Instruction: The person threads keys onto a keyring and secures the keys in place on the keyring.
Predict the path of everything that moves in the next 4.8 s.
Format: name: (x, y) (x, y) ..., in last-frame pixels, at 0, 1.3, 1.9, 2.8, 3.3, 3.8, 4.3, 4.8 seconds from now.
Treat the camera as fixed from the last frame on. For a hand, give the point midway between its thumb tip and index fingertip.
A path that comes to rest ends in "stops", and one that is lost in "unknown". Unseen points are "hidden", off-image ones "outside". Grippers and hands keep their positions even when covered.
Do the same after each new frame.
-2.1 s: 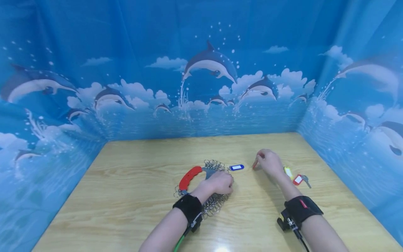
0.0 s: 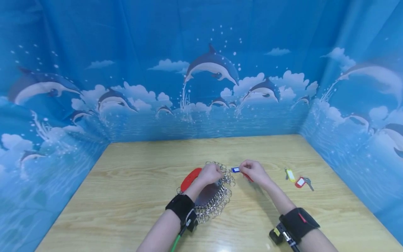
key with red tag: (247, 177) (235, 183) (233, 184) (231, 183) (231, 185) (232, 184) (233, 181) (234, 179)
right hand: (239, 169) (228, 175) (228, 175) (226, 175) (226, 176) (224, 175) (226, 174) (227, 171)

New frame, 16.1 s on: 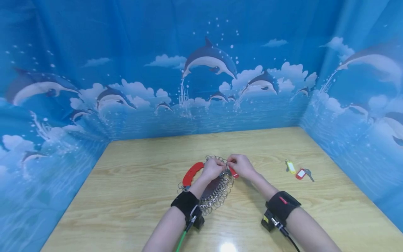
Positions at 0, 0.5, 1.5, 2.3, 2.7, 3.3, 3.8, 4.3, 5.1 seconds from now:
key with red tag: (233, 172) (232, 172) (232, 171) (231, 172) (231, 172) (232, 171) (231, 170) (243, 172) (246, 176)
left hand: (225, 168) (225, 166) (225, 167) (225, 165) (225, 165) (224, 171) (225, 169) (234, 173) (229, 179)
right hand: (226, 164) (226, 163) (227, 163) (226, 163) (225, 163) (227, 162) (227, 162) (238, 169) (248, 165)

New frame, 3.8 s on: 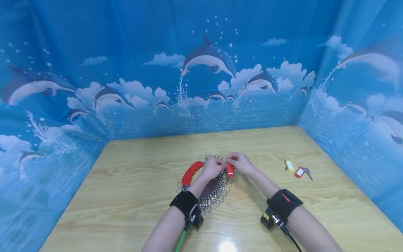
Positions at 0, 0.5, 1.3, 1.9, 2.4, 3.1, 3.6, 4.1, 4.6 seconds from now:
key with red tag: (230, 169) (243, 171) (245, 176) stops
key with yellow tag: (289, 165) (289, 165) (289, 165) (289, 165) (288, 170) (273, 163) (261, 158) stops
left hand: (225, 168) (233, 173) (229, 178) (227, 187) (228, 186) (227, 183) (220, 178) (222, 179) (223, 176)
right hand: (226, 161) (238, 169) (247, 164) unknown

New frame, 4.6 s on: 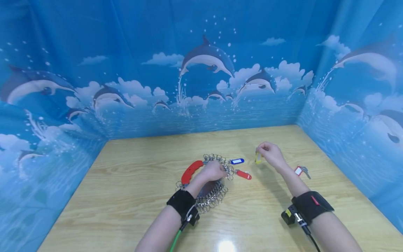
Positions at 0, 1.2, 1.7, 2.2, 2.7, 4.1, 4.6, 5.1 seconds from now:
key with yellow tag: (258, 158) (256, 162) (255, 164) (244, 175) (235, 176) (227, 177) stops
right hand: (257, 150) (254, 152) (251, 156) (236, 166) (229, 167) (224, 168) stops

